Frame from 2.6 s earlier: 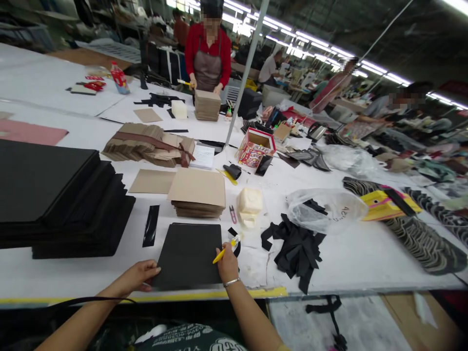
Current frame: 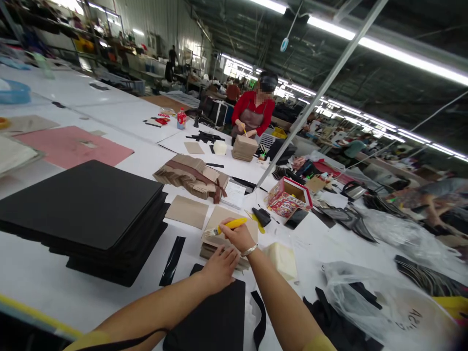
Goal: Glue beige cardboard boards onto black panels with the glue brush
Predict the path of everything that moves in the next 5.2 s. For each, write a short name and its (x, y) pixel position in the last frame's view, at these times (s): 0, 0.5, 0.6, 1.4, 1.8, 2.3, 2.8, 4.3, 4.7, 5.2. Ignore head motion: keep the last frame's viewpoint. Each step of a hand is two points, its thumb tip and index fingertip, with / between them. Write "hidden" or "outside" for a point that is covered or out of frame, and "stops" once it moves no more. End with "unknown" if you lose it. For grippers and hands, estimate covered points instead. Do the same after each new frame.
yellow-handled glue brush: (228, 226) (243, 211) (257, 216) (291, 291) (288, 290) (285, 303) (259, 343) (244, 315) stops
beige cardboard board: (228, 225) (228, 225) (228, 225) (228, 225) (239, 222) (234, 259) (217, 322) (211, 302) stops
left hand: (237, 280)/(241, 256) (236, 277)/(242, 257) (236, 276)/(242, 258) (235, 254)/(236, 253) (233, 240)/(233, 240) (204, 264)/(201, 251) (187, 310)/(184, 316) (187, 294)/(185, 301) stops
right hand: (222, 225)/(220, 226) (240, 209)/(238, 212) (252, 214)/(250, 217) (285, 285)/(279, 280) (283, 277)/(277, 273) (273, 290)/(274, 293) (252, 333)/(250, 334) (242, 311)/(241, 311) (240, 312)/(240, 310) (241, 316)/(239, 314)

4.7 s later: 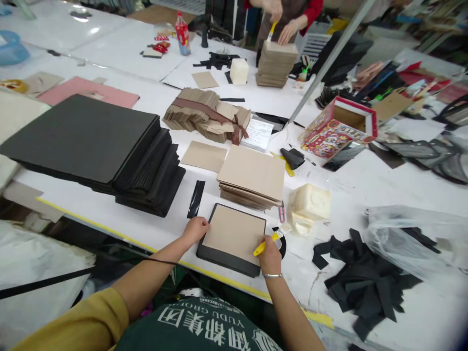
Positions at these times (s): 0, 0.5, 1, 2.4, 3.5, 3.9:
yellow-handled glue brush: (264, 245) (264, 246) (280, 253) (288, 248) (276, 233) (271, 224)
black fabric strip: (282, 244) (282, 244) (282, 244) (282, 257) (242, 222) (239, 217)
left hand: (209, 226)/(209, 229) (209, 225)/(208, 230) (222, 238)/(232, 233) (229, 248)/(237, 234) (223, 214)/(219, 220) (220, 211)/(218, 216)
right hand: (262, 242)/(262, 241) (263, 245)/(261, 243) (272, 243)/(277, 235) (286, 245)/(284, 243) (267, 229)/(273, 226) (262, 220)/(268, 218)

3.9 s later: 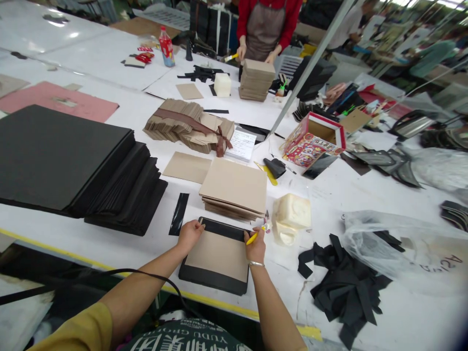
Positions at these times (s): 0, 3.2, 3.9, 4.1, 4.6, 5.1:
yellow-handled glue brush: (255, 236) (210, 286) (251, 265) (264, 264) (235, 173) (257, 158)
black fabric strip: (223, 230) (159, 281) hidden hidden hidden hidden
black panel: (58, 156) (14, 194) (216, 262) (218, 263) (212, 285) (212, 285)
left hand: (203, 225)/(201, 231) outside (193, 253)/(188, 255) (191, 248)/(182, 255) (244, 230)/(250, 204) (243, 233)/(250, 204)
right hand: (246, 232)/(252, 230) (175, 278)/(188, 262) (247, 260)/(249, 253) (259, 256)/(264, 248) (230, 169)/(229, 173) (254, 154)/(252, 161)

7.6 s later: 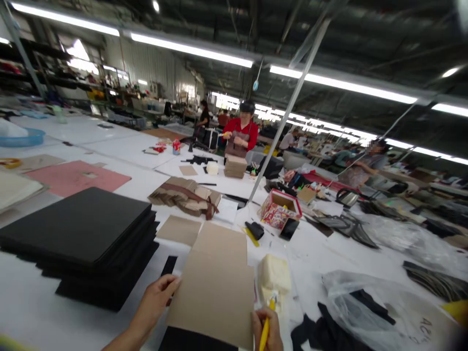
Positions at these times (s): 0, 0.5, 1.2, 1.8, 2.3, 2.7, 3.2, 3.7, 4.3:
yellow-handled glue brush: (268, 324) (242, 343) (243, 341) (239, 342) (236, 340) (234, 341) (233, 342) (236, 340) (232, 299)
beige cardboard board: (214, 297) (203, 322) (203, 323) (200, 321) (200, 323) (200, 320) (199, 324) (200, 321) (202, 321)
left hand: (180, 277)/(183, 281) (177, 305)/(176, 313) (177, 305)/(175, 313) (177, 306)/(174, 315) (175, 305)/(173, 311) (178, 301)/(175, 298) (178, 302)/(174, 300) (175, 306)/(171, 313) outside/(206, 329)
right hand: (254, 312)/(256, 314) (235, 335)/(236, 338) (232, 332)/(234, 334) (233, 334)/(233, 335) (230, 332)/(231, 334) (230, 338)/(230, 337) (231, 339)/(230, 339) (233, 340)/(232, 336) (233, 290)/(226, 292)

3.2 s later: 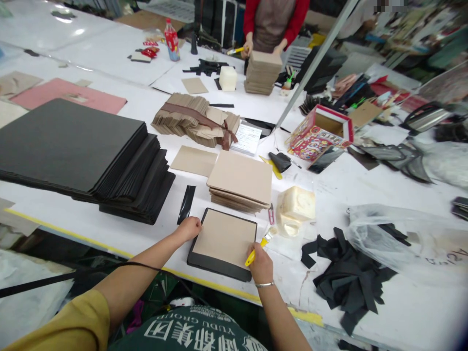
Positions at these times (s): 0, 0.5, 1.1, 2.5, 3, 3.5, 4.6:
yellow-handled glue brush: (255, 253) (258, 251) (258, 228) (328, 274) (288, 278) (277, 265) (260, 230)
black fabric strip: hidden hidden hidden (322, 269) (253, 263) (245, 260) (231, 220)
left hand: (205, 224)/(202, 222) (203, 226)/(200, 231) (225, 256)/(231, 243) (227, 255)/(233, 243) (238, 280)/(230, 272) (238, 270)/(237, 266) (215, 213)/(208, 221)
right hand: (253, 250)/(252, 250) (255, 251)/(254, 248) (260, 222)/(251, 222) (315, 272)/(315, 268) (274, 272)/(278, 267) (262, 263)/(265, 255) (255, 226)/(257, 225)

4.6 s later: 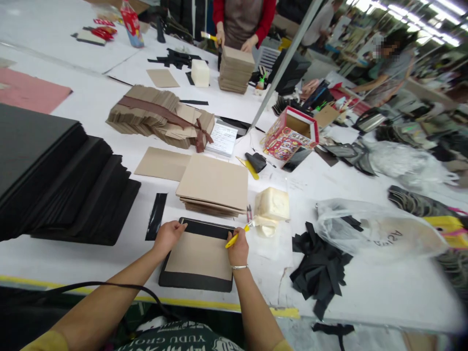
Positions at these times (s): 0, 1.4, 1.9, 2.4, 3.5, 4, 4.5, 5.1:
yellow-handled glue brush: (237, 237) (249, 241) (231, 168) (216, 291) (302, 251) (284, 249) (297, 249) (211, 175)
black panel: (26, 151) (26, 151) (101, 197) (164, 236) (207, 259) stops
left hand: (188, 224)/(181, 234) (73, 255)/(73, 241) unknown
right hand: (231, 234)/(234, 232) (253, 252)/(245, 240) (264, 168)/(245, 172) (198, 286)/(208, 279) (300, 245)/(290, 244) (280, 244)/(276, 241) (297, 237)/(291, 244) (200, 171)/(202, 175)

